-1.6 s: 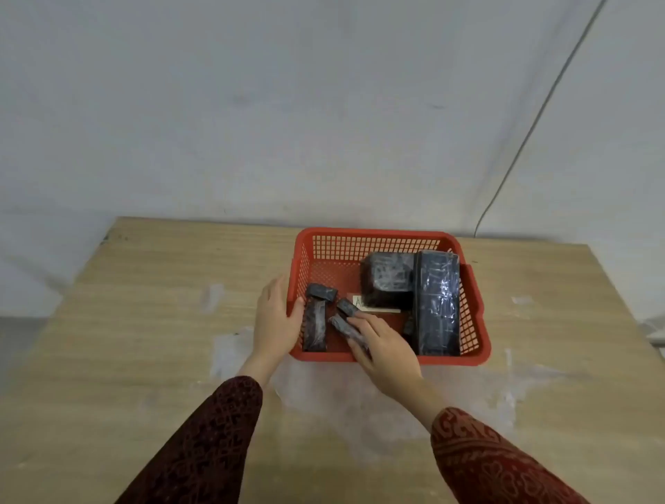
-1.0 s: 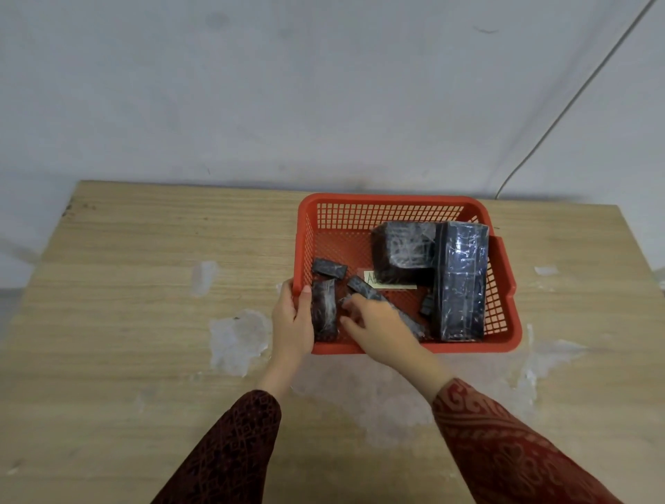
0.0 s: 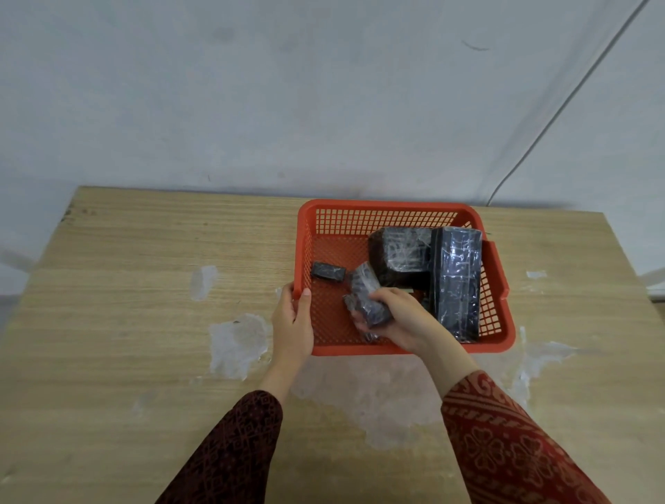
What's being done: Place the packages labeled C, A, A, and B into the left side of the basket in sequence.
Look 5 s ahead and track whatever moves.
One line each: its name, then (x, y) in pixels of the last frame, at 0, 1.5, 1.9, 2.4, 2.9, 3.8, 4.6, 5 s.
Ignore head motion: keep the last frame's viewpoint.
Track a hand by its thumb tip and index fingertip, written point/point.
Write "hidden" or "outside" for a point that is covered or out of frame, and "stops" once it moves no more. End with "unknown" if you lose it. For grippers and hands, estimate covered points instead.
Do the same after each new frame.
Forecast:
flat black package labeled C: (369, 294) (338, 236) (336, 239) (335, 237) (332, 243) (337, 241) stops
tiny black package labeled A: (328, 271) (328, 271) (328, 271) (328, 271) (328, 271) (336, 249) (328, 261) (328, 261)
right hand: (367, 296)/(363, 294) (340, 239)/(354, 243) (336, 245)/(360, 242) (347, 247)/(358, 241) (351, 249)/(342, 239) (340, 257)/(343, 247) (338, 259)/(347, 251) (364, 316)/(381, 306)

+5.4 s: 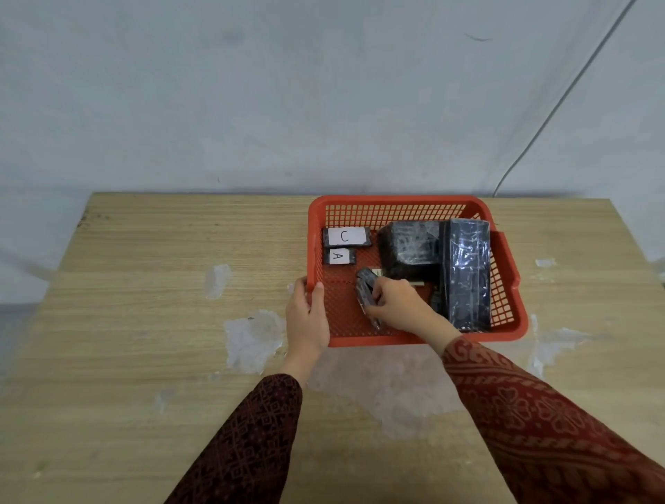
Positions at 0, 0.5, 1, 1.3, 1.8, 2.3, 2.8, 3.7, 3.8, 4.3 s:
slim black package labeled A: (368, 301) (367, 266) (346, 269) (347, 271) (349, 272) stops
long thin black package labeled B: (386, 293) (386, 293) (386, 293) (386, 293) (386, 293) (389, 293) (388, 292) (373, 328) stops
left hand: (318, 282)/(327, 283) (318, 282)/(327, 282) (320, 281)/(328, 280) (319, 282)/(327, 279) (320, 282)/(329, 282) (319, 283)/(328, 285) (319, 283)/(328, 283) (320, 283)/(328, 283) (320, 282)/(328, 283) (322, 287)/(314, 266)
right hand: (368, 310)/(375, 300) (365, 266)/(370, 268) (348, 269)/(353, 262) (350, 268)/(355, 259) (361, 276)/(355, 259) (390, 294)/(380, 277) (384, 295)/(375, 282) (371, 331)/(362, 319) (369, 330)/(360, 316) (433, 297)/(428, 279)

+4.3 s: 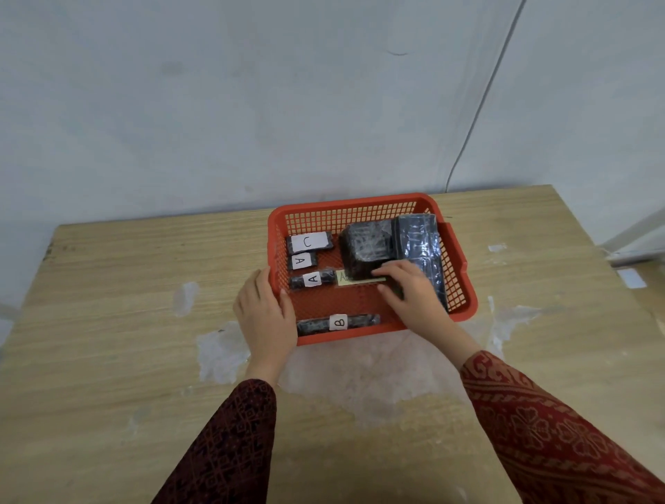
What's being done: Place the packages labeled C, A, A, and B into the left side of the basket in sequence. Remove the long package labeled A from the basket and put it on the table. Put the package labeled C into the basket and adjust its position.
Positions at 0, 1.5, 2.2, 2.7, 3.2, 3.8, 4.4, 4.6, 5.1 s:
long black box package labeled A: (421, 260) (533, 323) (539, 356) (524, 335) stops
square black package labeled C: (398, 290) (398, 290) (398, 290) (403, 285) (378, 284) (331, 294) (308, 302) stops
left hand: (281, 291)/(272, 272) (540, 336)/(511, 304) (489, 342)/(478, 325) (321, 342)/(312, 335) (317, 343)/(314, 333) (315, 348)/(316, 331) (316, 356)/(315, 332) (322, 352)/(316, 334) (348, 281)/(341, 267)
right hand: (386, 288)/(380, 272) (555, 330)/(557, 308) (526, 319)/(519, 301) (397, 310)/(407, 273) (365, 290)/(369, 287) (330, 299)/(335, 283) (315, 299)/(326, 289) (340, 291)/(341, 282) (409, 269)/(424, 245)

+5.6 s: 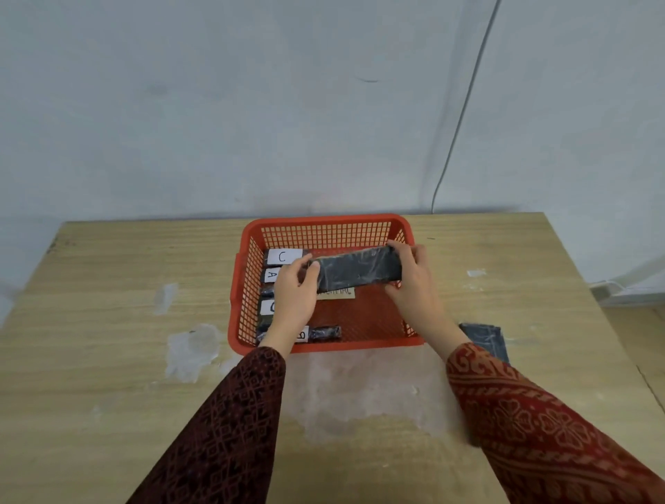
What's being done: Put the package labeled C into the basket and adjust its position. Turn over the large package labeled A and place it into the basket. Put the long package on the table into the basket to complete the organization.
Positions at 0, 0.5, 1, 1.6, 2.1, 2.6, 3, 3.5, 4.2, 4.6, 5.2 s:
slim black package labeled A: (268, 291) (268, 291) (268, 291) (268, 291) (268, 291) (268, 291) (268, 291) (279, 289) stops
long black box package labeled A: (487, 351) (487, 351) (487, 351) (487, 351) (487, 351) (487, 351) (487, 351) (487, 351) (487, 351) (487, 351) (486, 381)
large wide black package labeled A: (355, 268) (358, 286) (364, 252) (367, 260) (356, 253) stops
left hand: (314, 262)/(312, 253) (335, 276)/(322, 254) (348, 260)/(324, 246) (328, 272)/(321, 273) (335, 263)/(316, 243) (332, 267)/(324, 251) (258, 301)/(249, 279) (256, 303)/(229, 272) (253, 305)/(231, 273) (278, 303)/(267, 276) (491, 403)/(469, 360)
right hand: (383, 285)/(389, 243) (385, 270)/(388, 257) (386, 248)/(380, 249) (404, 246)/(407, 241) (380, 271)/(383, 256) (373, 294)/(380, 260) (322, 288)/(317, 283) (302, 283)/(292, 276) (302, 286)/(298, 280) (347, 330)/(343, 308) (500, 418)/(517, 391)

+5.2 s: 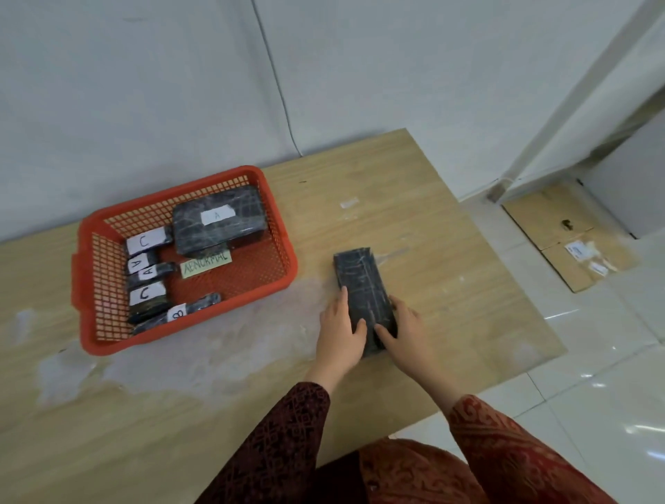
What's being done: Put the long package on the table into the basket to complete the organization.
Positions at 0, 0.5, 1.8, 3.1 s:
long black box package labeled A: (365, 298) (343, 262) (223, 261) (229, 268)
left hand: (364, 317)/(343, 285) (353, 269)/(327, 252) (167, 274)/(169, 281) (198, 287)/(175, 271)
right hand: (376, 326)/(389, 299) (363, 259)/(353, 241) (245, 257)/(260, 221) (241, 269)/(255, 255)

